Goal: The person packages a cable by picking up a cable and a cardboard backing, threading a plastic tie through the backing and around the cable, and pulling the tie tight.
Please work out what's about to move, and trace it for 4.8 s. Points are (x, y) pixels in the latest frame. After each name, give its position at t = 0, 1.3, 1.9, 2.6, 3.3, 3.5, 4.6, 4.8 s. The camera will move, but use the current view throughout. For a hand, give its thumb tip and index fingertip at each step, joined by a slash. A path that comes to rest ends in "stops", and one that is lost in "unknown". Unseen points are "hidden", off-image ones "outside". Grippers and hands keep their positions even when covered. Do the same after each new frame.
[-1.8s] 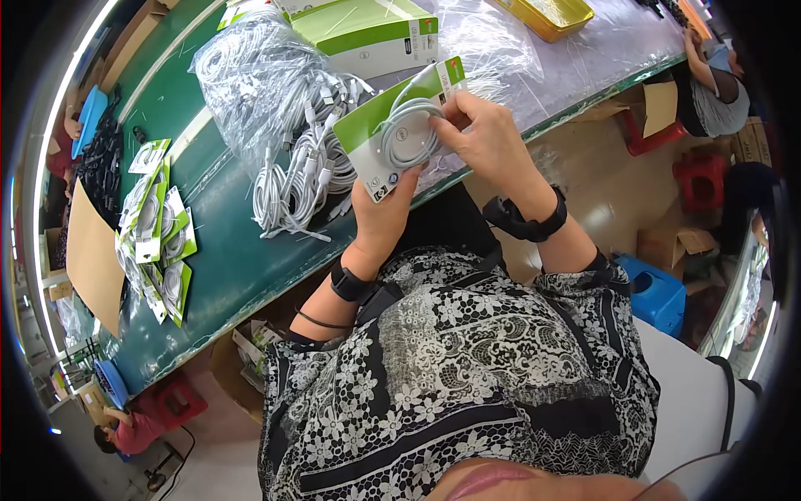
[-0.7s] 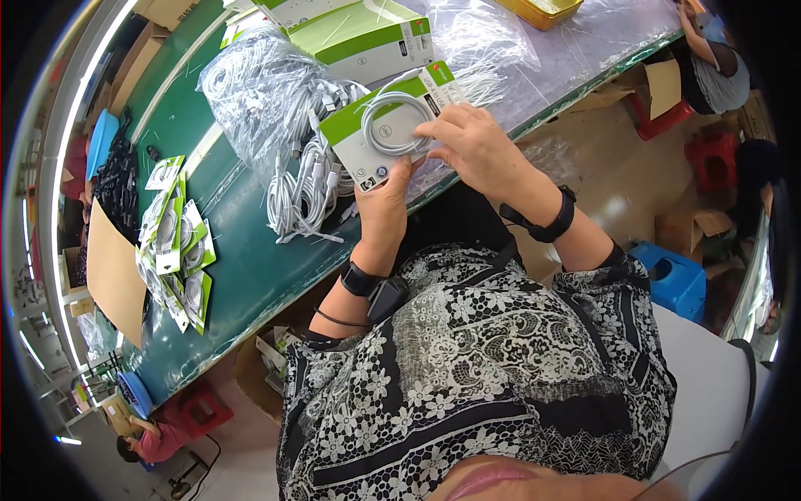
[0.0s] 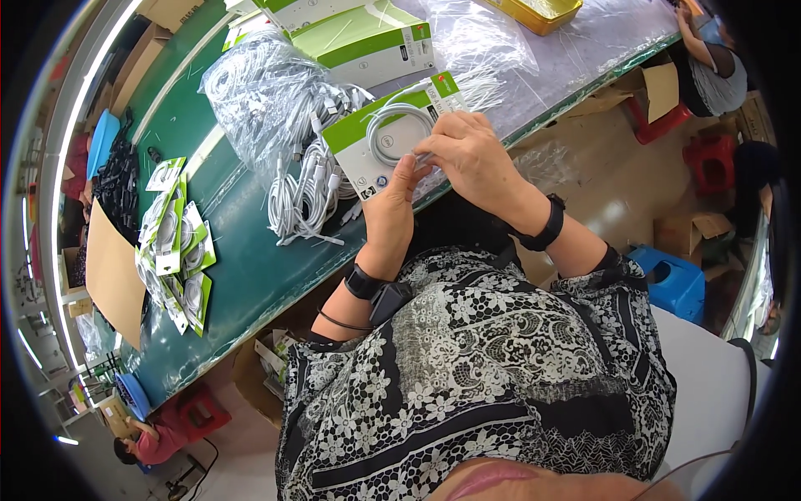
green and white cardboard backing: (394, 133) (409, 130) (407, 109) (415, 125) (418, 126) (435, 132) (439, 145) (428, 144)
coiled white USB cable: (400, 134) (408, 127) (400, 114) (423, 138) (441, 143) (459, 147) (453, 156) (444, 153)
left hand: (408, 158)/(397, 138) (401, 153)/(397, 134) (376, 146)/(391, 126) (405, 149)/(411, 134) (433, 162)/(430, 143) (441, 173)/(440, 151) (429, 195)/(425, 188) (426, 168)/(417, 151)
right hand: (439, 157)/(427, 150) (435, 152)/(422, 137) (453, 119)/(436, 122) (460, 120)/(466, 106) (463, 127)/(467, 107) (474, 130)/(477, 113) (461, 138)/(465, 124) (449, 133)/(453, 117)

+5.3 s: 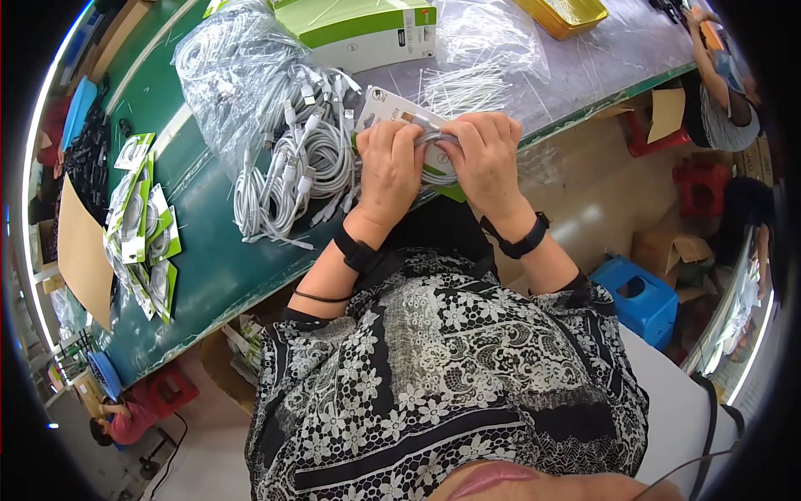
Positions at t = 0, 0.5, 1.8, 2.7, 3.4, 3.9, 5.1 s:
green and white cardboard backing: (419, 142) (425, 145) (429, 154) (437, 122) (428, 123) (432, 134) (398, 182)
coiled white USB cable: (434, 154) (445, 160) (442, 165) (458, 127) (451, 130) (444, 132) (425, 178)
left hand: (422, 148)/(419, 131) (423, 154)/(425, 140) (424, 152)/(430, 126) (430, 153)/(433, 140) (424, 170)/(422, 140) (412, 158)/(413, 133) (396, 207)/(377, 169)
right hand: (448, 142)/(450, 130) (454, 141)/(455, 123) (442, 134)/(440, 118) (471, 128)/(477, 101) (448, 172)/(447, 148) (451, 171)/(439, 161) (443, 201)/(449, 160)

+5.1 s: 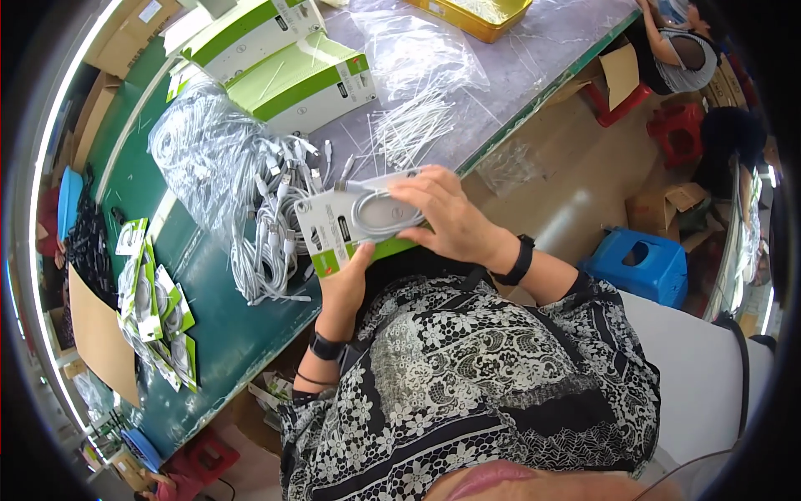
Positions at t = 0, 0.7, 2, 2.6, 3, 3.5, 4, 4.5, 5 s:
green and white cardboard backing: (365, 220) (392, 272) (247, 141) (253, 144) (320, 124) (318, 151) (335, 150) (372, 185) (398, 192)
coiled white USB cable: (386, 212) (403, 269) (289, 152) (290, 152) (305, 129) (339, 137) (353, 139) (392, 169) (434, 218)
white plastic tie: hidden (382, 156) (305, 171) (301, 186) (298, 194) (386, 172) (373, 180) (331, 123) (367, 161)
left hand: (369, 244)/(345, 213) (374, 293)/(359, 259) (272, 193)/(280, 176) (271, 193)/(278, 173) (291, 182)/(315, 158) (317, 185)/(318, 159) (328, 183)/(335, 161) (356, 199)/(341, 176) (378, 213)/(355, 188)
right hand: (406, 228)/(398, 191) (408, 157)/(402, 159) (334, 168)/(328, 164) (334, 175)/(328, 171) (346, 174)/(336, 160) (408, 176)/(399, 159) (382, 184)/(371, 172) (387, 189)/(378, 187) (395, 197)/(383, 166)

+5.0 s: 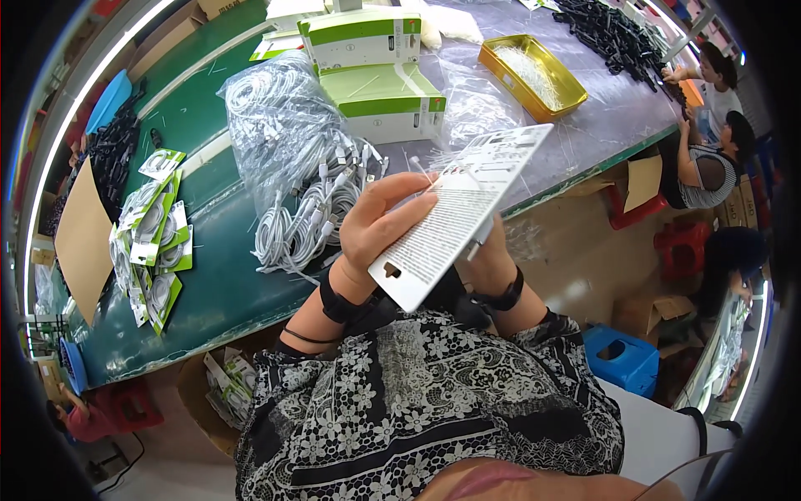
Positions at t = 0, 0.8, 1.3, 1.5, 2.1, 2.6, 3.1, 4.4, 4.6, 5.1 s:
green and white cardboard backing: (461, 210) (489, 242) (458, 203) (415, 163) (413, 162) (412, 163) (434, 217) (435, 177) stops
coiled white USB cable: (481, 238) (474, 227) (469, 221) (448, 163) (432, 168) (435, 168) (449, 212) (448, 177) (444, 174) (443, 169)
white plastic tie: (436, 183) (491, 196) (427, 129) (452, 202) (434, 194) (439, 197) (417, 157) (444, 212) (443, 204) (444, 196)
left hand: (435, 223)/(434, 195) (449, 241)/(463, 224) (432, 222)/(433, 198) (415, 202)/(411, 178) (402, 197)/(394, 170) (404, 196)/(394, 169) (419, 219)/(414, 195) (420, 204)/(426, 186) stops
right hand: (446, 218)/(447, 191) (422, 244)/(408, 214) (475, 214)/(462, 196) (484, 217)/(487, 193) (448, 204)/(447, 194) (452, 205)/(449, 193) (456, 212)/(458, 201) (449, 201)/(450, 180) (446, 199)/(451, 177) (451, 201)/(445, 182)

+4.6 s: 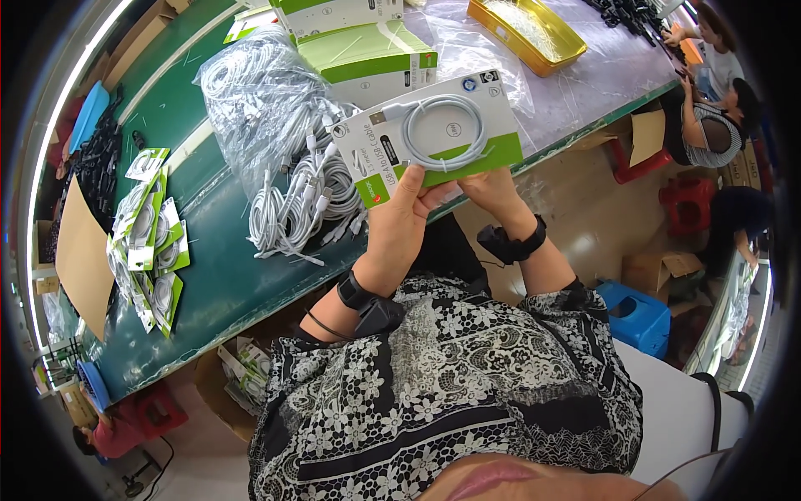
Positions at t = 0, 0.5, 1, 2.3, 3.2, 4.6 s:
green and white cardboard backing: (428, 134) (430, 133) (409, 133) (434, 150) (424, 150) (314, 118)
coiled white USB cable: (442, 133) (440, 127) (428, 127) (447, 147) (440, 147) (317, 121)
white plastic tie: (443, 165) (444, 157) (432, 154) (444, 176) (439, 175) (294, 142)
left hand: (415, 166)/(422, 148) (415, 162)/(422, 148) (402, 157)/(406, 141) (415, 177)/(428, 164) (394, 161)/(399, 144) (317, 153)/(315, 132)
right hand: (446, 159)/(449, 135) (452, 162)/(444, 141) (471, 161)/(474, 143) (453, 183)/(447, 167) (436, 191)/(428, 172) (399, 163)/(394, 159)

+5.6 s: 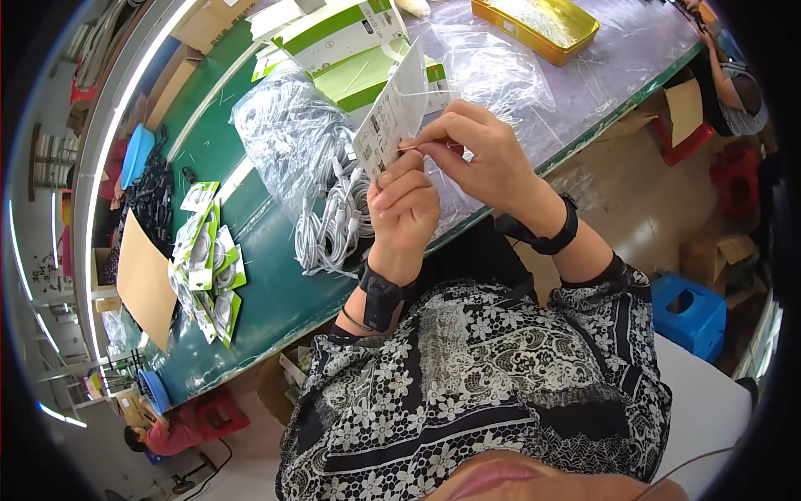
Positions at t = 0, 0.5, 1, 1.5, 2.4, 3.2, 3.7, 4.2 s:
green and white cardboard backing: (390, 113) (388, 115) (404, 121) (391, 118) (512, 216) (525, 224) (527, 235) (526, 236)
white plastic tie: (424, 94) (420, 97) (426, 98) (375, 112) (494, 136) (508, 139) (508, 148) (508, 148)
white plastic tie: (414, 147) (408, 151) (384, 142) (459, 172) (418, 217) (422, 232) (417, 245) (407, 241)
left hand: (391, 156)/(396, 146) (386, 159)/(392, 149) (387, 156)/(408, 143) (411, 158)/(401, 131) (456, 197)/(455, 178) (471, 204)/(468, 183) stops
right hand: (433, 144)/(425, 139) (422, 150)/(414, 143) (434, 152)/(421, 145) (488, 147)/(482, 138) (514, 179)/(486, 173) (542, 243)/(523, 228) (541, 235)/(522, 226) (522, 199)/(502, 186)

